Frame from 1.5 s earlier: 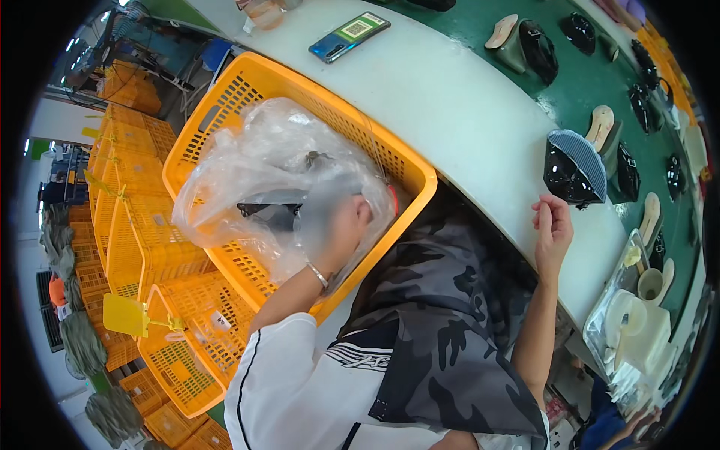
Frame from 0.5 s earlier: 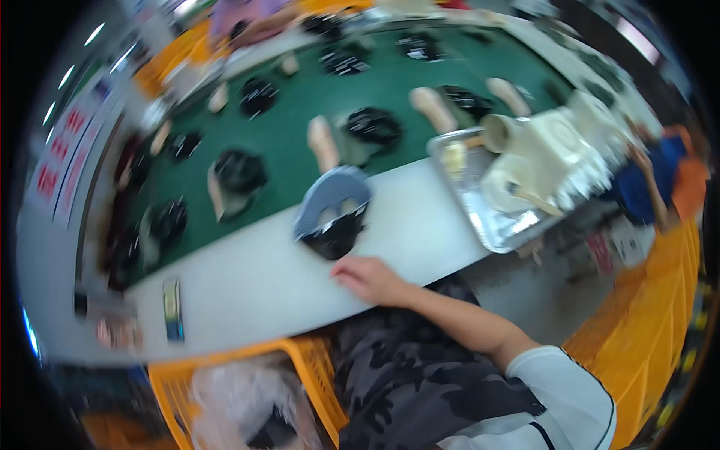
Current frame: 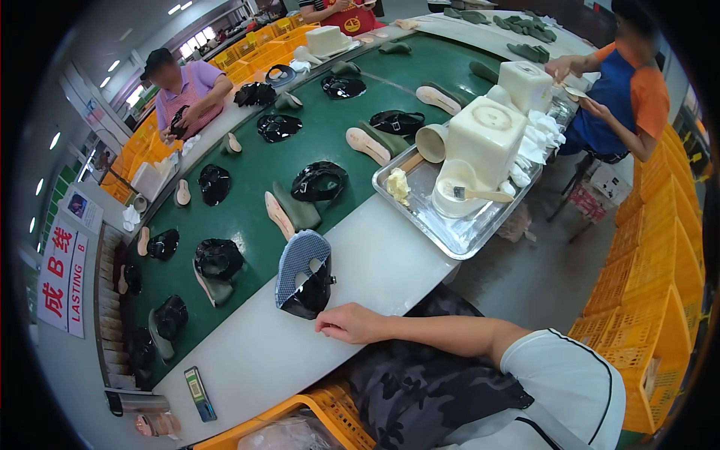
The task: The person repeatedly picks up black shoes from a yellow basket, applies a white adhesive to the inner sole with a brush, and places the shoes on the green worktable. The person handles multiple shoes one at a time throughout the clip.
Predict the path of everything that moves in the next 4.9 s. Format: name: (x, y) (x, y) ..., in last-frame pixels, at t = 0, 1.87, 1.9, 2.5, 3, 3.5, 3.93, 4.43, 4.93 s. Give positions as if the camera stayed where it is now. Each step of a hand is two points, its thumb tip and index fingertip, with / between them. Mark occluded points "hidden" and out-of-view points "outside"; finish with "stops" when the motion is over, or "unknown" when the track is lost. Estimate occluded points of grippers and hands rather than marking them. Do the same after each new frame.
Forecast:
black glossy shoe upper with mesh lining: hidden hidden hidden hidden hidden hidden (202, 398) (327, 288) (405, 261)
wooden-handled glue brush: (481, 195) (481, 195) (481, 195) (481, 195) (481, 195) (481, 195) (481, 195) (481, 188) (464, 169)
clear plastic bag: (287, 435) (287, 435) (287, 435) outside outside (283, 413) stops
right hand: (326, 331)/(323, 329) (336, 324)/(330, 323) (336, 324)/(330, 323) (334, 325)/(329, 324) (334, 325)/(330, 324) (341, 324)/(333, 323) (434, 291)/(426, 287) (499, 195)/(498, 186) (468, 175)/(464, 165)

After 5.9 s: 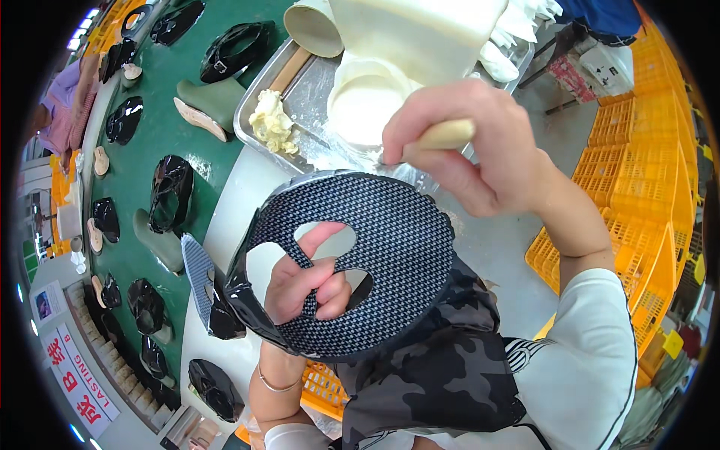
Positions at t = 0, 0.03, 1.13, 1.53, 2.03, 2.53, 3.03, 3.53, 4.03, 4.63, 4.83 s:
black glossy shoe upper with mesh lining: (341, 264) (339, 266) (315, 270) (304, 266) (279, 259) (303, 280) (308, 308) (294, 347) (273, 304) (224, 285) (217, 296)
wooden-handled glue brush: (428, 141) (436, 137) (472, 132) (466, 189) (464, 195) (454, 191) (466, 207) (511, 285) (409, 179) (431, 129) (437, 128)
left hand: (327, 264)/(342, 221) (325, 264)/(340, 222) (302, 288)/(286, 243) (300, 291)/(271, 247) (290, 281)/(240, 257) (308, 279)/(271, 268) (303, 273)/(280, 236) (303, 310)/(247, 262) (270, 296)/(255, 238) (247, 271)/(220, 235) (246, 274)/(215, 242)
right hand: (402, 149)/(389, 122) (405, 147)/(396, 115) (500, 103)/(494, 67) (488, 152)/(488, 128) (484, 145)/(483, 120) (456, 158)/(461, 119) (429, 204)/(464, 158) (501, 277)/(514, 232) (410, 171)/(426, 138) (465, 133)/(467, 116) (511, 146)/(503, 133)

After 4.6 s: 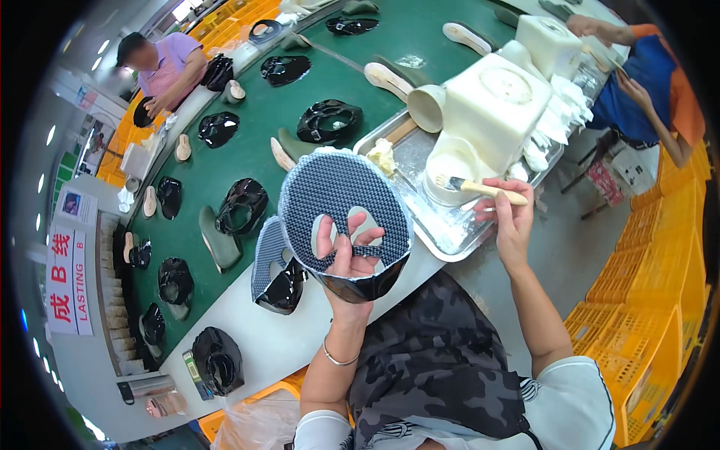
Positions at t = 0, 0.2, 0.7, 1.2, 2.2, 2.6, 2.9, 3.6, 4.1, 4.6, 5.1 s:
black glossy shoe upper with mesh lining: (277, 268) (277, 268) (277, 268) (277, 268) (277, 268) (277, 268) (277, 268) (280, 240) (417, 6) (459, 16) (467, 39)
black glossy shoe upper with mesh lining: (345, 223) (336, 228) (341, 241) (374, 165) (385, 54) (399, 68) stops
left hand: (341, 242)/(327, 213) (339, 244)/(318, 218) (353, 254)/(328, 230) (351, 208)/(352, 195) (365, 204)/(362, 195) (370, 201)/(366, 191) (394, 212)/(384, 192) (416, 225)/(400, 202) (409, 230)/(398, 201) unknown
right hand: (504, 193)/(507, 185) (532, 207)/(529, 200) (415, 259)/(401, 267) (436, 224)/(448, 214) (415, 57)/(418, 54) (388, 64)/(385, 60) (327, 213)/(337, 216) (297, 222)/(309, 211) (448, 27)/(441, 9) (483, 26)/(473, 12) (477, 26)/(470, 23)

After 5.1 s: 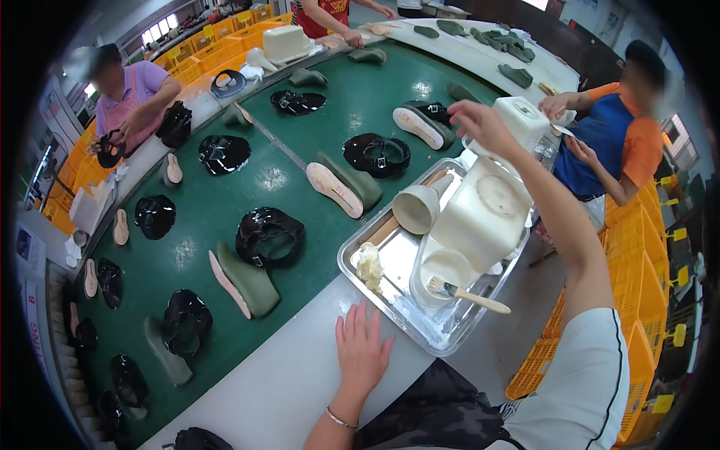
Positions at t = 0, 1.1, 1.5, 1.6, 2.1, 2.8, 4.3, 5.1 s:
left hand: (391, 339)/(377, 312) (386, 317)/(378, 293) (387, 317)/(380, 293) (389, 317)/(381, 293) (395, 315)/(374, 286) (396, 314)/(376, 289) stops
right hand: (460, 118)/(452, 112) (313, 329)/(303, 303) (317, 329)/(303, 303) (319, 330)/(304, 302) (317, 329)/(306, 302) (321, 330)/(306, 304) stops

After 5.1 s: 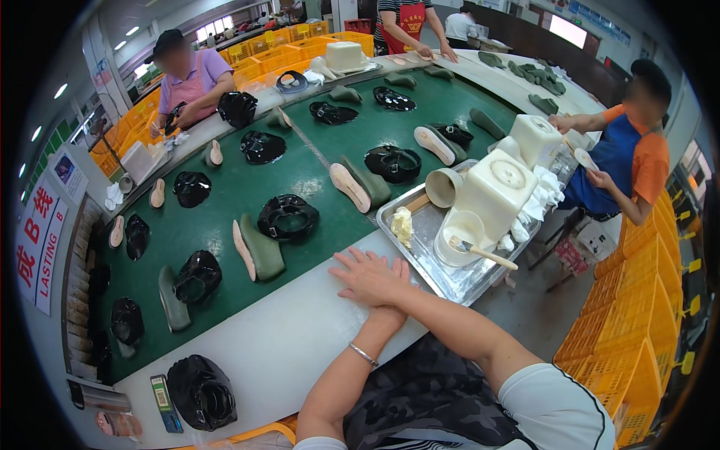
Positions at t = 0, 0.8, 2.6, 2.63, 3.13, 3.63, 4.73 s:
black glossy shoe upper with mesh lining: hidden hidden (233, 376) (240, 372) (332, 301) (339, 292) (428, 300)
wooden-handled glue brush: (485, 254) (485, 254) (485, 254) (485, 254) (485, 254) (485, 254) (501, 228)
left hand: (417, 287)/(402, 261) (418, 282)/(402, 253) (415, 263)/(407, 253) (413, 263)/(405, 253) (452, 335)/(452, 324) (333, 308)/(339, 283) (424, 283)/(435, 283)
right hand: (343, 293)/(334, 270) (346, 289)/(338, 267) (267, 387)/(250, 376) (273, 384)/(255, 370) (384, 317)/(366, 309) (504, 260)/(500, 250) (507, 223)/(498, 218)

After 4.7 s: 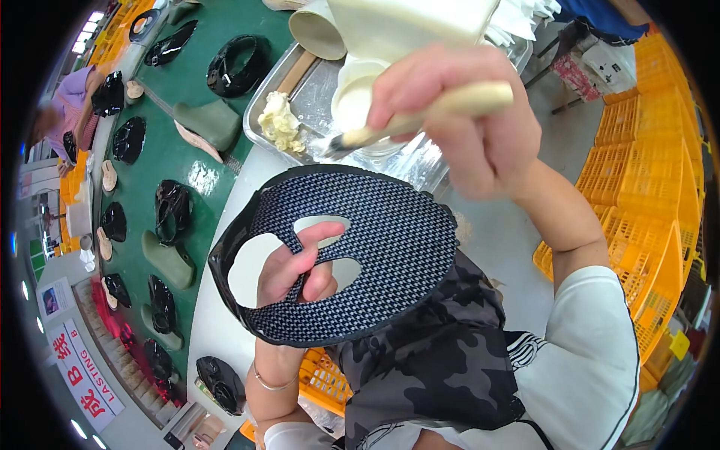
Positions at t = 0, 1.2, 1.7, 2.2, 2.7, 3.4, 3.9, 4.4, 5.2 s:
black glossy shoe upper with mesh lining: (335, 254) (312, 268) (306, 268) (315, 273) (308, 257) (268, 240) (292, 294) (303, 317) (296, 316)
wooden-handled glue brush: (414, 120) (390, 127) (422, 124) (416, 129) (419, 104) (439, 178) (435, 190) (414, 193) (386, 186)
left hand: (308, 248)/(336, 225) (275, 273)/(275, 235) (280, 284)/(275, 242) (288, 291)/(280, 250) (287, 288)/(269, 250) (272, 297)/(231, 261) (320, 314)/(308, 271) (309, 302)/(307, 268) (310, 322)/(288, 276)
right hand: (426, 107)/(393, 100) (421, 99)/(397, 82) (481, 91)/(447, 71) (439, 108)/(414, 91) (479, 74)/(460, 62) (471, 131)/(465, 114) (436, 170)/(432, 141) (399, 199)/(414, 157) (379, 186)/(381, 147)

